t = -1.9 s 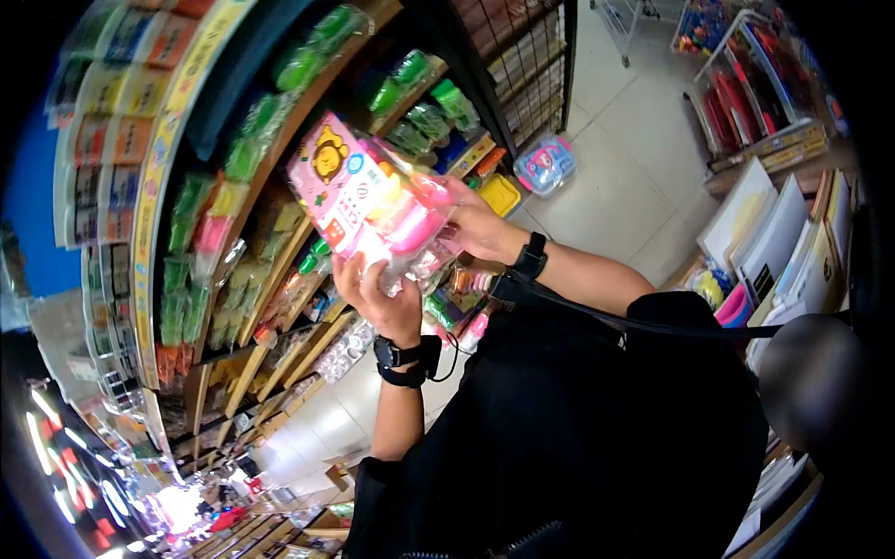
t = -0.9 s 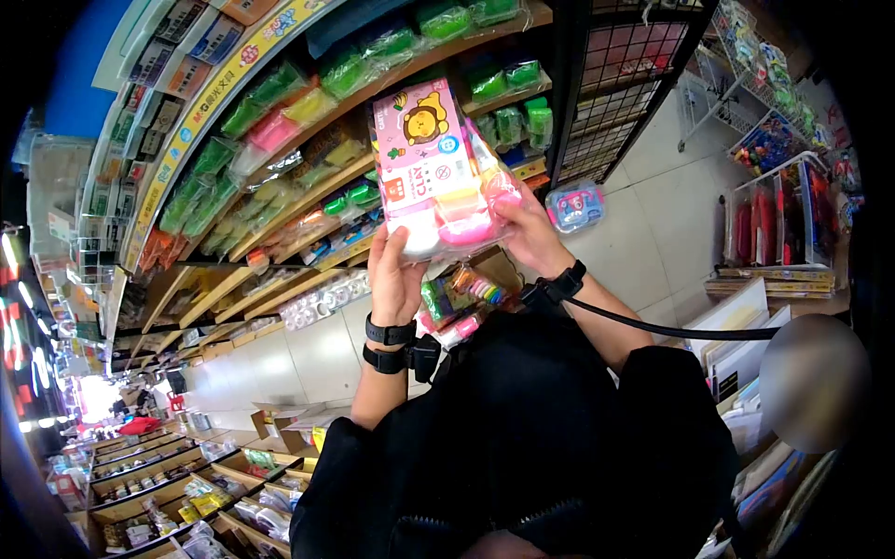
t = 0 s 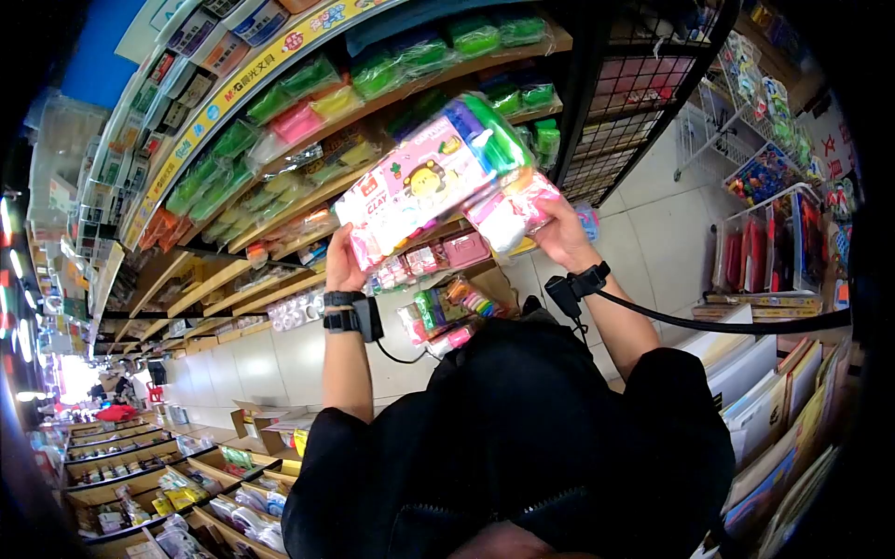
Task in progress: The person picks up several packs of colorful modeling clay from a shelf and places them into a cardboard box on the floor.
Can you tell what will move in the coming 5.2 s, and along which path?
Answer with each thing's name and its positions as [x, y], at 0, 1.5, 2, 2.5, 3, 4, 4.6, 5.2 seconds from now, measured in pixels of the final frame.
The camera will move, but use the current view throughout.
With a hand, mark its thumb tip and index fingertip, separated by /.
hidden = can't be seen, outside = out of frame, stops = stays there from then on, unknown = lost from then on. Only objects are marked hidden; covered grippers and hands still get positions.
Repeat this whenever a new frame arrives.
pink lion-label clay pack: [427, 182] [401, 250] [420, 253] [435, 230] [392, 198] [420, 165] [448, 192] [438, 210]
pink lion-label clay pack: [510, 203] [529, 185] [550, 255] [473, 262] [449, 220] [489, 188] [503, 179] [490, 193]
left hand: [349, 221]/[368, 209] [356, 239]/[378, 224] [399, 238]/[409, 222] [441, 234]/[463, 227] [404, 215]/[428, 207] [438, 173]/[461, 166] [431, 156]/[449, 147] [427, 176]/[428, 175]
right hand: [539, 196]/[524, 174] [621, 224]/[601, 200] [642, 151]/[602, 150] [468, 133]/[466, 137] [512, 256]/[498, 201] [538, 214]/[528, 166] [553, 193]/[535, 159] [541, 211]/[528, 178]

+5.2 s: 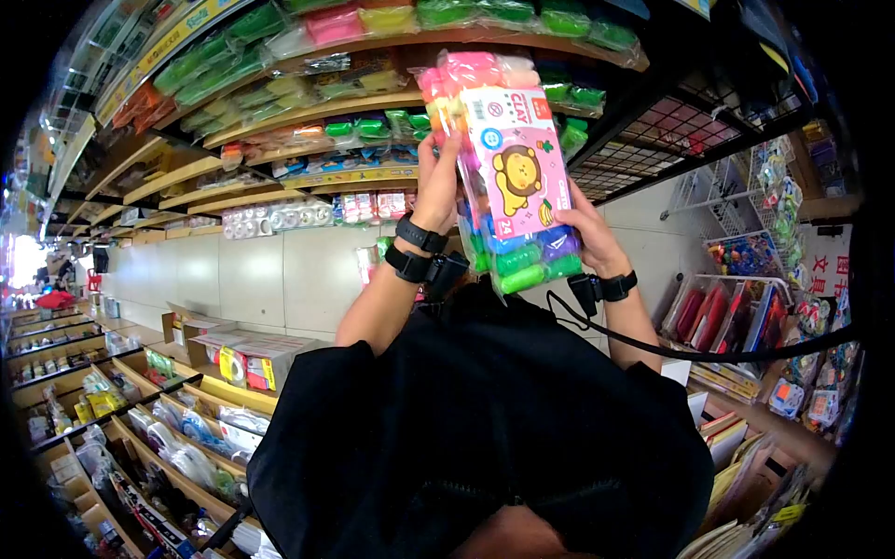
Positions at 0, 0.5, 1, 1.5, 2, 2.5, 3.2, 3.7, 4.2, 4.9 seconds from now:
pink lion-label clay pack: [450, 168] [441, 184] [417, 156] [492, 143] [569, 133] [585, 90] [643, 99] [641, 100] [642, 92] [642, 92]
pink lion-label clay pack: [510, 170] [515, 182] [490, 184] [523, 177] [615, 230] [629, 255] [617, 252] [617, 248] [572, 181] [557, 111]
left hand: [454, 129]/[451, 128] [456, 154]/[450, 146] [432, 149]/[457, 141] [463, 140]/[479, 132] [481, 84]/[508, 89] [528, 15]/[537, 23] [579, 95]/[569, 59] [580, 91]/[573, 59] [495, 100]/[520, 98] [510, 48]/[515, 44]
right hand: [556, 209]/[551, 170] [555, 227]/[548, 190] [538, 222]/[540, 169] [574, 234]/[570, 196] [658, 295]/[648, 257] [661, 322]/[653, 286] [655, 318]/[646, 285] [656, 314]/[647, 277] [632, 220]/[615, 185] [598, 111]/[587, 99]

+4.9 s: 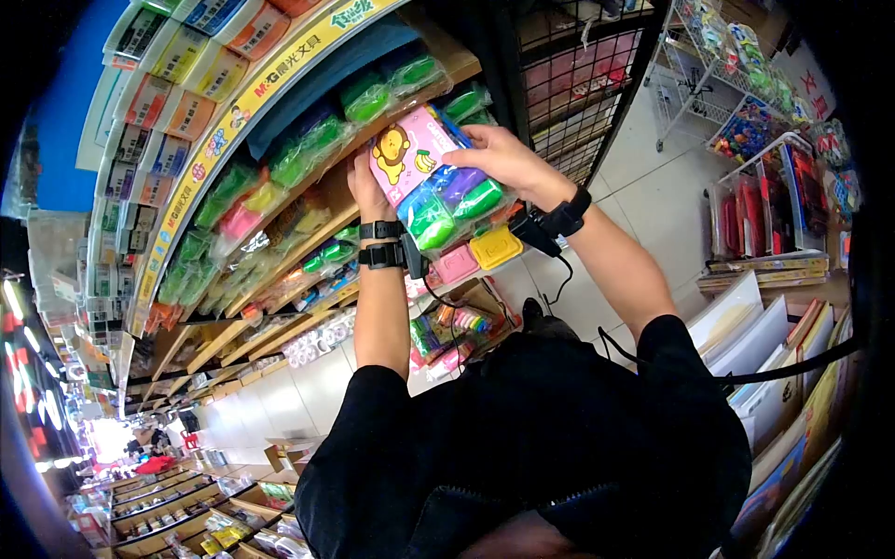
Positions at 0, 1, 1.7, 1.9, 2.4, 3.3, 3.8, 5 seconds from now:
pink lion-label clay pack: [431, 170] [446, 149] [449, 130] [446, 130] [434, 132] [445, 129] [441, 124] [435, 116]
left hand: [366, 142]/[372, 132] [377, 113]/[390, 104] [393, 89]/[409, 81] [389, 102]/[404, 94] [377, 111]/[383, 100] [327, 104]/[337, 95] [325, 118]/[335, 109] [342, 97]/[351, 89]
right hand: [446, 155]/[442, 145] [474, 121]/[469, 118] [471, 86]/[470, 88] [495, 108]/[492, 94] [469, 143]/[477, 108] [472, 141]/[472, 135] [464, 126]/[464, 119] [415, 156]/[483, 98]

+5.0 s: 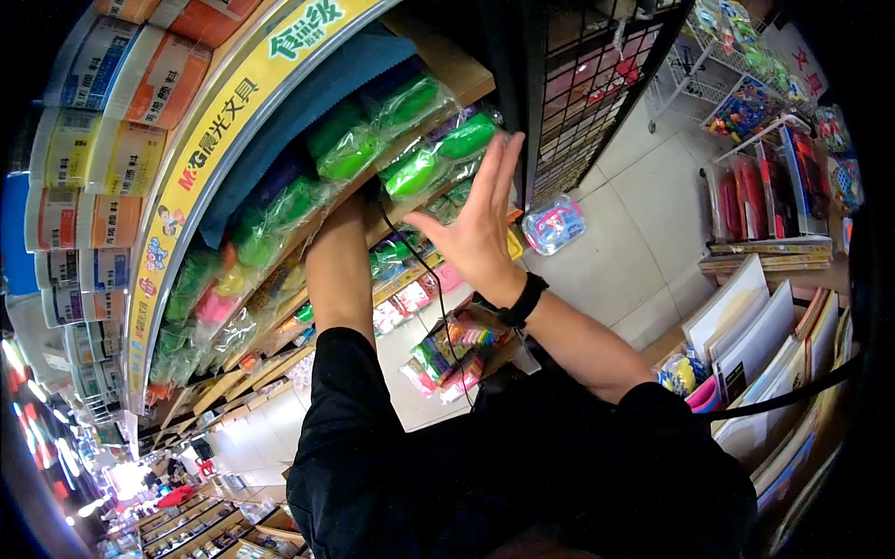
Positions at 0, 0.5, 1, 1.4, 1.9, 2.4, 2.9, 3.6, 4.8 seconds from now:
pink lion-label clay pack: [436, 154] [433, 164] [431, 159] [432, 147] [442, 134] stops
left hand: [310, 125]/[321, 112] [345, 149]/[353, 136] [352, 149]/[360, 138] [348, 137]/[356, 126] [339, 130]/[347, 118] [322, 114]/[332, 103] [321, 116]/[332, 105] [414, 447]/[409, 443] [388, 440]/[386, 435]
right hand: [416, 209]/[503, 131] [391, 195]/[476, 149] [405, 173]/[477, 132] [397, 167]/[483, 126] [400, 163]/[488, 118] [434, 173]/[506, 98] [419, 157]/[489, 95] [524, 327]/[529, 332] [431, 361]/[438, 340]

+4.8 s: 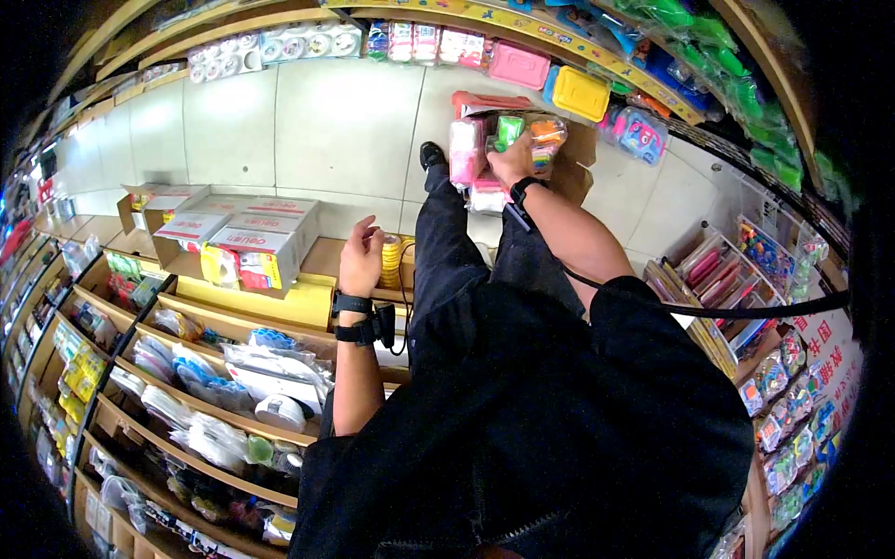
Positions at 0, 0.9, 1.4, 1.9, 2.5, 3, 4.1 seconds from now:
multicolor clay pack: [510, 134] [551, 150] [595, 182] [593, 202] [599, 204] [540, 154] hidden
pink lion-label clay pack: [487, 196] [500, 183] [509, 175] [494, 149] [506, 158] [446, 235] [780, 387]
pink lion-label clay pack: [466, 151] [466, 151] [466, 151] [492, 129] [494, 143] [423, 208] [760, 451]
left hand: [381, 229]/[374, 214] [503, 196]/[505, 183] [509, 198]/[497, 171] [489, 156]/[460, 138] [509, 174]/[479, 141] [430, 282]/[413, 260] [678, 506]/[697, 520]
right hand: [492, 147]/[521, 131] [563, 165]/[577, 151] [607, 215]/[621, 195] [596, 231]/[611, 213] [619, 224]/[623, 202] [549, 162]/[558, 145] [804, 373]/[786, 345]

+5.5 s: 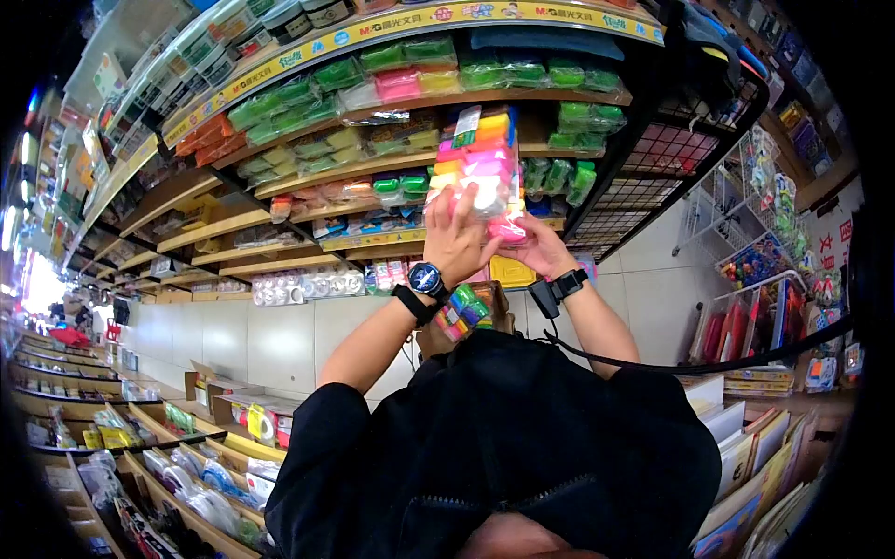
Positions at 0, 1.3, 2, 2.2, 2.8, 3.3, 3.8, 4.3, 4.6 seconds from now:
pink lion-label clay pack: [468, 165] [452, 207] [444, 208] [455, 191] [484, 166] [495, 160] [501, 129] [506, 131] [515, 131]
pink lion-label clay pack: [512, 189] [530, 206] [576, 237] [581, 236] [576, 246] [579, 243] [593, 247] [605, 260] [601, 255]
left hand: [491, 231]/[488, 213] [442, 243]/[446, 215] [426, 241]/[420, 220] [441, 224]/[440, 205] [448, 200]/[473, 198] [458, 199]/[480, 200] [482, 137]/[492, 142] [490, 129]/[476, 128] [499, 129]/[500, 132]
right hand: [525, 211]/[504, 203] [553, 243]/[537, 231] [614, 301]/[598, 278] [621, 305]/[602, 278] [621, 309]/[602, 277] [621, 306]/[601, 277] [631, 314]/[613, 284] [632, 324]/[619, 297] [631, 317]/[616, 291]

